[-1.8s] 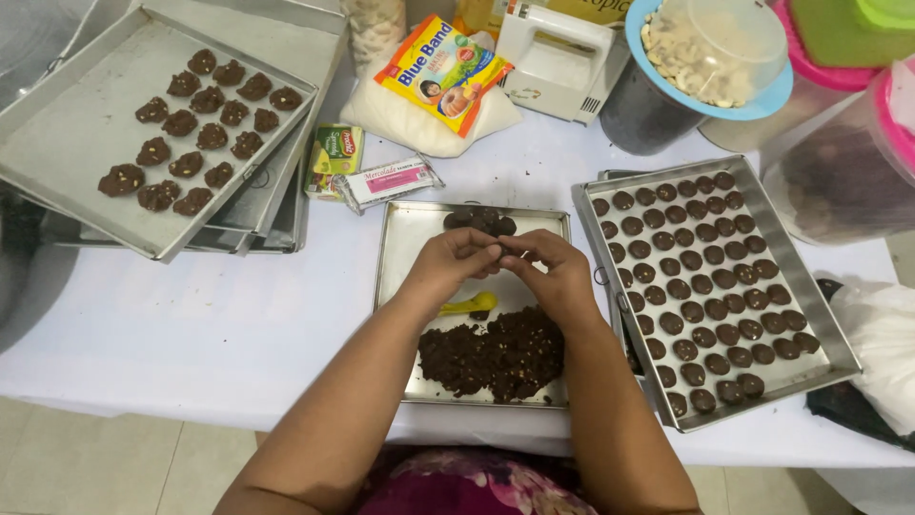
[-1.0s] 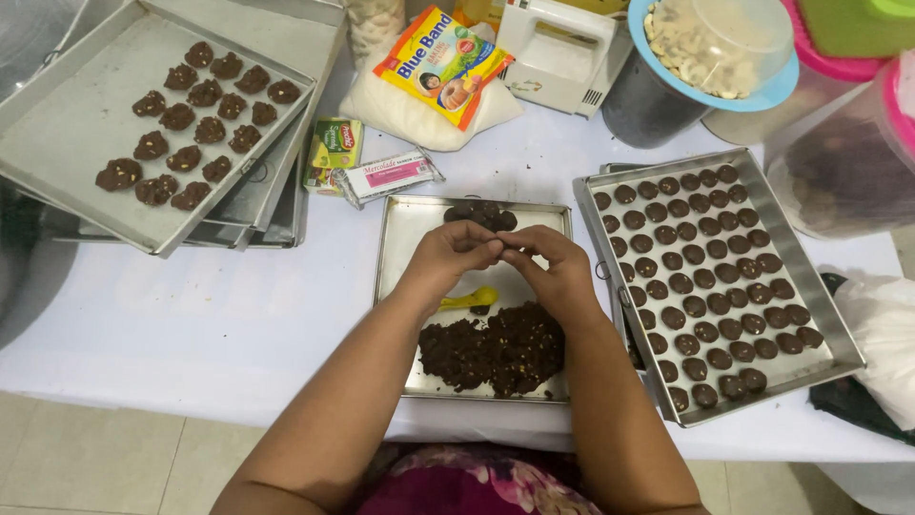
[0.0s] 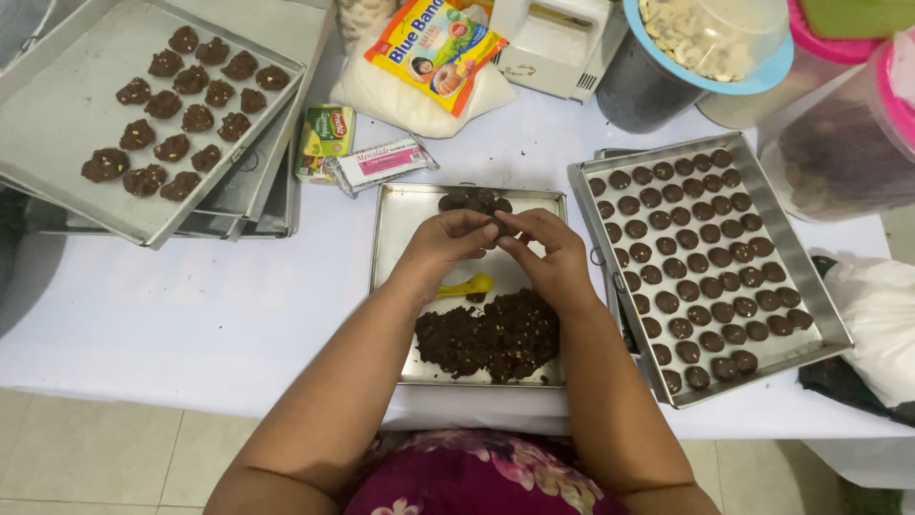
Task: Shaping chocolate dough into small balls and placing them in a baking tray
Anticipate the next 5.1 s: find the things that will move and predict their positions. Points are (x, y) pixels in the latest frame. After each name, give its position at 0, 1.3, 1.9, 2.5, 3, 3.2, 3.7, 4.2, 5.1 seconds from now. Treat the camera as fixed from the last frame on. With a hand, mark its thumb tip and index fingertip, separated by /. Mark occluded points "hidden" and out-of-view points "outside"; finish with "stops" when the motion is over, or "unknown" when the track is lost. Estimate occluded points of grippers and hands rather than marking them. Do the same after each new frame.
small chocolate dough ball: (500, 230) (501, 231) (504, 233) (504, 230) (505, 232) (505, 231) (520, 231) (768, 277) (770, 355)
left hand: (498, 229)/(494, 224) (496, 222)/(497, 224) (495, 233)/(495, 229) (496, 227)/(497, 227) (499, 229)/(500, 228) (500, 231)/(499, 227) (475, 210)/(487, 209) stops
right hand: (501, 240)/(502, 214) (500, 242)/(507, 204) (496, 248)/(505, 212) (500, 243)/(510, 200) (498, 243)/(503, 217) (504, 240)/(505, 212) (524, 238)/(533, 207) (770, 286)/(783, 278) (779, 345)/(776, 337)

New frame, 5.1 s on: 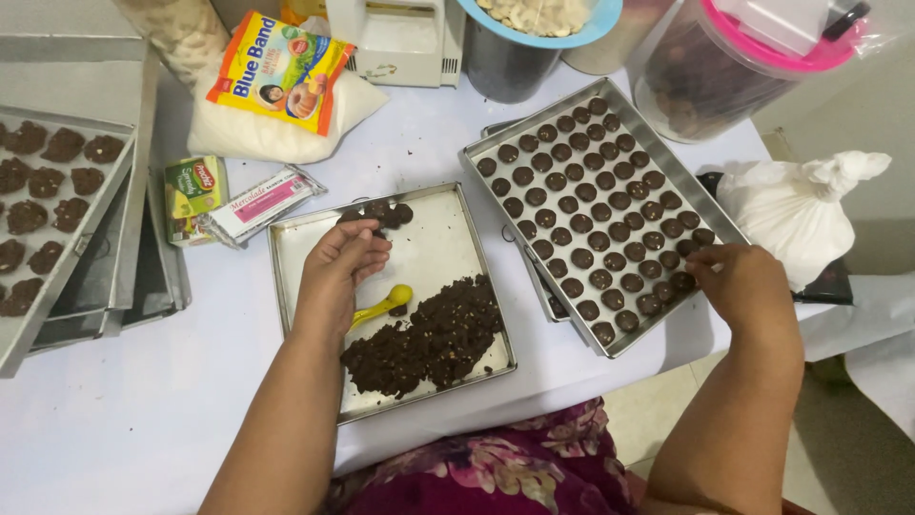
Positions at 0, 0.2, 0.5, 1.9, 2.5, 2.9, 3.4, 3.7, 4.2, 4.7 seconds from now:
left hand: (368, 233)/(377, 226) (368, 233)/(376, 226) (369, 234)/(377, 226) (326, 226)/(323, 211) (323, 226)/(318, 210) (359, 225)/(360, 213) (390, 236)/(386, 227) stops
right hand: (691, 268)/(688, 261) (673, 268)/(678, 256) (684, 266)/(688, 259) (420, 240)/(408, 234) (379, 239)/(373, 223) (383, 237)/(378, 219) (393, 242)/(389, 216) (390, 237)/(388, 213) (385, 244)/(382, 218) (392, 243)/(388, 211)

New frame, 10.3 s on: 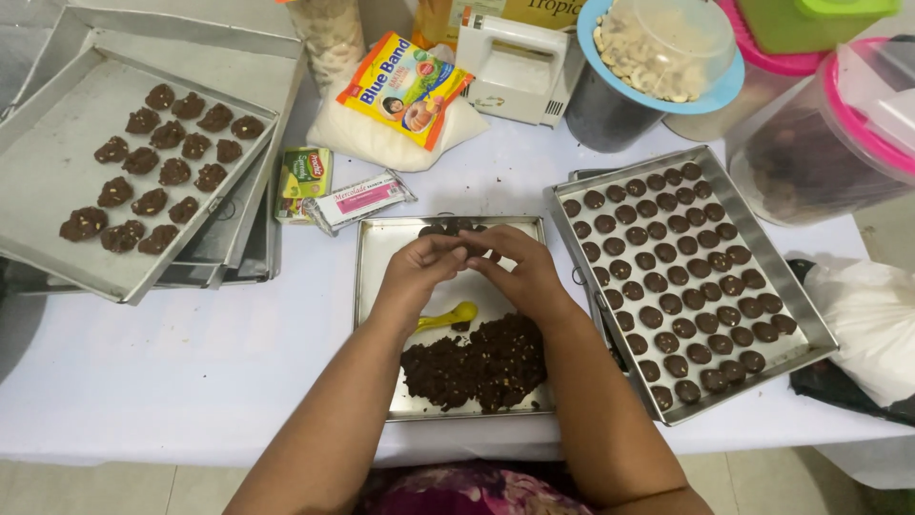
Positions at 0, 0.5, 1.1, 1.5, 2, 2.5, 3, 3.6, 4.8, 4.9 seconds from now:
small chocolate dough ball: (472, 253) (471, 250) (468, 253) (467, 252) (468, 246) (470, 252) (471, 251) (467, 249) (777, 349) (775, 349)
left hand: (467, 252)/(464, 242) (467, 253)/(463, 243) (467, 248)/(465, 243) (466, 246)/(464, 238) (465, 248)/(463, 239) (468, 251)/(466, 238) (466, 250)/(469, 243) (466, 252)/(469, 244) (445, 237)/(465, 240) (444, 237)/(464, 241)
right hand: (465, 261)/(462, 233) (464, 262)/(465, 233) (466, 260)/(463, 235) (462, 264)/(462, 232) (469, 256)/(468, 229) (468, 259)/(466, 230) (467, 260)/(469, 231) (473, 253)/(469, 235) (784, 351)/(782, 339) (780, 350)/(778, 337)

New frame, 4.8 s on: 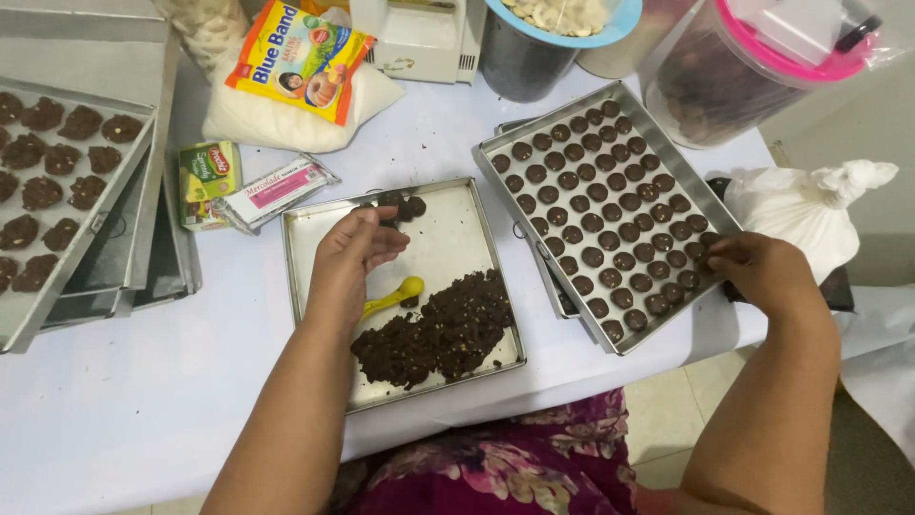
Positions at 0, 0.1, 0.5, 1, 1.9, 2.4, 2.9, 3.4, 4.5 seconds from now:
right hand: (715, 264)/(712, 253) (711, 264)/(708, 253) (722, 258)/(720, 248) (719, 267)/(709, 262) (701, 240)/(694, 224) (694, 236)/(693, 224) (719, 242)/(713, 233) (707, 231)/(697, 218) (733, 233)/(721, 230)

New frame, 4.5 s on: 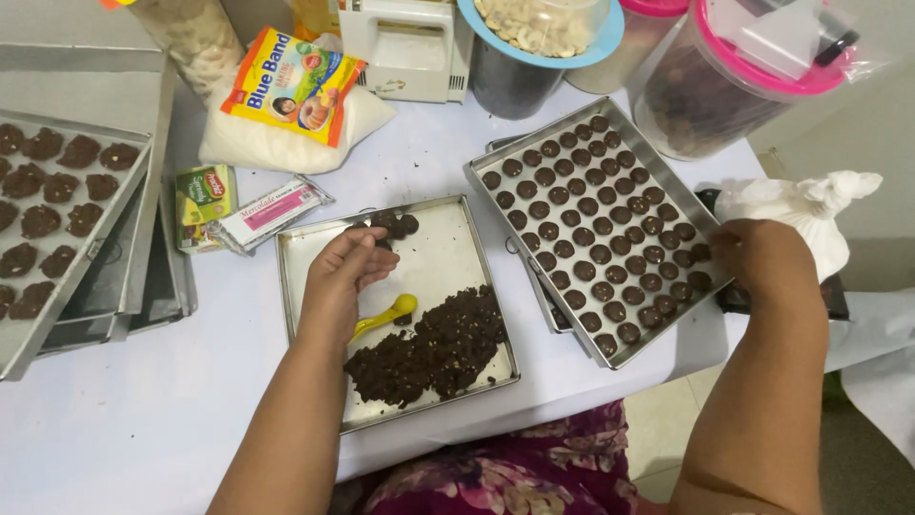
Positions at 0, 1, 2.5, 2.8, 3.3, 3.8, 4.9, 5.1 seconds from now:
small chocolate dough ball: hidden (375, 251) (410, 238) (399, 247) (397, 251) (397, 244) (398, 253) (399, 243)
left hand: (369, 238)/(382, 234) (337, 234)/(338, 220) (380, 245)/(384, 233) (395, 247)/(392, 234) (394, 250)/(394, 239) (397, 252)/(394, 242) (400, 251)/(397, 243) (399, 247)/(392, 237)
right hand: (723, 245)/(711, 242) (537, 239)/(531, 230) (409, 251)/(409, 228) (399, 263)/(392, 234) (407, 248)/(401, 236) (397, 260)/(391, 225) (399, 261)/(396, 234) (398, 259)/(391, 216)

